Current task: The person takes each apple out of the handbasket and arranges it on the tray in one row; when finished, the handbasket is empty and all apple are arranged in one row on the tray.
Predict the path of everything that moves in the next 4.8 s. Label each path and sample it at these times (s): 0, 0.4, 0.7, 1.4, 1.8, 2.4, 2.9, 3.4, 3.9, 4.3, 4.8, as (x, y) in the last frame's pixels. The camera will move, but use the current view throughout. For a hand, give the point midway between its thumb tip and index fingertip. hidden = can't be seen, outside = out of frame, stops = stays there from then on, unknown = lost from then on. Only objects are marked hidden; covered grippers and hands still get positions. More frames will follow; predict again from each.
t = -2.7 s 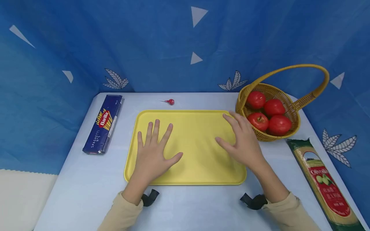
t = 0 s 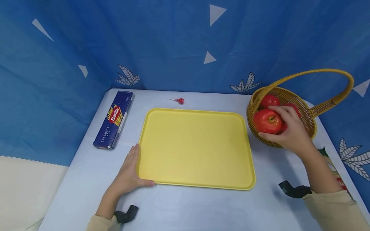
red apple: (268, 122) (230, 125) (204, 125) (160, 126) (153, 128) stops
right hand: (266, 121) (228, 125) (200, 124) (155, 126) (148, 128) (147, 129) (160, 124) (183, 121) (228, 119) (262, 120) (297, 117)

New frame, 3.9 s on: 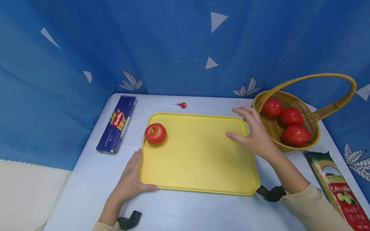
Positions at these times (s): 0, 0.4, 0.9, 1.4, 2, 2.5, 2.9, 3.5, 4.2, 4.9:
red apple: (296, 135) (296, 135) (296, 135) (295, 136) (296, 135) (291, 136) (290, 136) (288, 135) (293, 129) (296, 126)
right hand: (231, 122) (264, 124) (300, 121) (304, 123) (301, 130) (294, 131) (292, 131) (288, 131) (298, 122) (297, 123)

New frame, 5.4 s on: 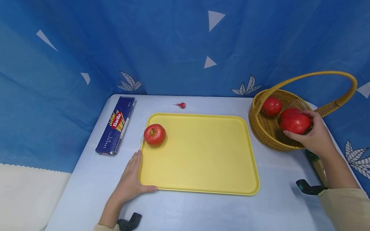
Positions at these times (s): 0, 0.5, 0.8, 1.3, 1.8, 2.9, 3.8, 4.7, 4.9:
red apple: (297, 124) (294, 125) (296, 123) (295, 121) (273, 122) (190, 130) (180, 134) stops
right hand: (296, 120) (294, 121) (294, 120) (293, 117) (268, 119) (183, 131) (173, 133) (180, 133) (189, 133)

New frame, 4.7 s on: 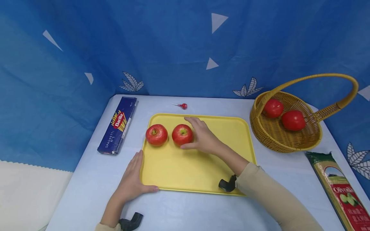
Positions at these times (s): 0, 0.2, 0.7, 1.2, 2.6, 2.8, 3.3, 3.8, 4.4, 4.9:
right hand: (182, 133) (191, 133) (230, 131) (271, 120) (268, 113) (269, 112) (270, 108) (270, 109) (269, 110) (278, 108)

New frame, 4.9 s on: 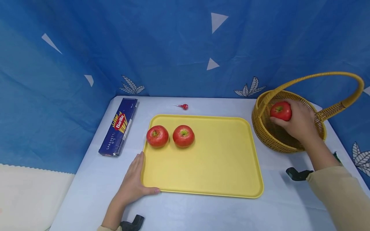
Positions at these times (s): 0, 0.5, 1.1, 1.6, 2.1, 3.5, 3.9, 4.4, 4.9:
red apple: (281, 112) (291, 118) (267, 127) (234, 131) (217, 133) (211, 138) stops
right hand: (281, 108) (291, 112) (264, 122) (229, 129) (212, 132) (208, 137) (210, 136) (220, 134) (262, 129)

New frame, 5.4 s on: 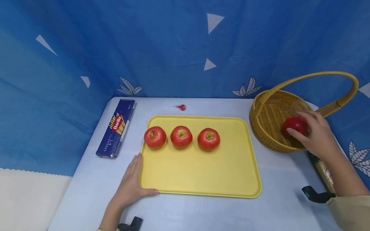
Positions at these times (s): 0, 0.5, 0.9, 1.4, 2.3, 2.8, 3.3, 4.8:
red apple: (295, 126) (293, 128) (292, 126) (288, 125) (287, 127) (286, 127) (292, 126) (238, 137)
right hand: (294, 120) (290, 129) (292, 126) (290, 125) (286, 125) (283, 125) (287, 123) (233, 136)

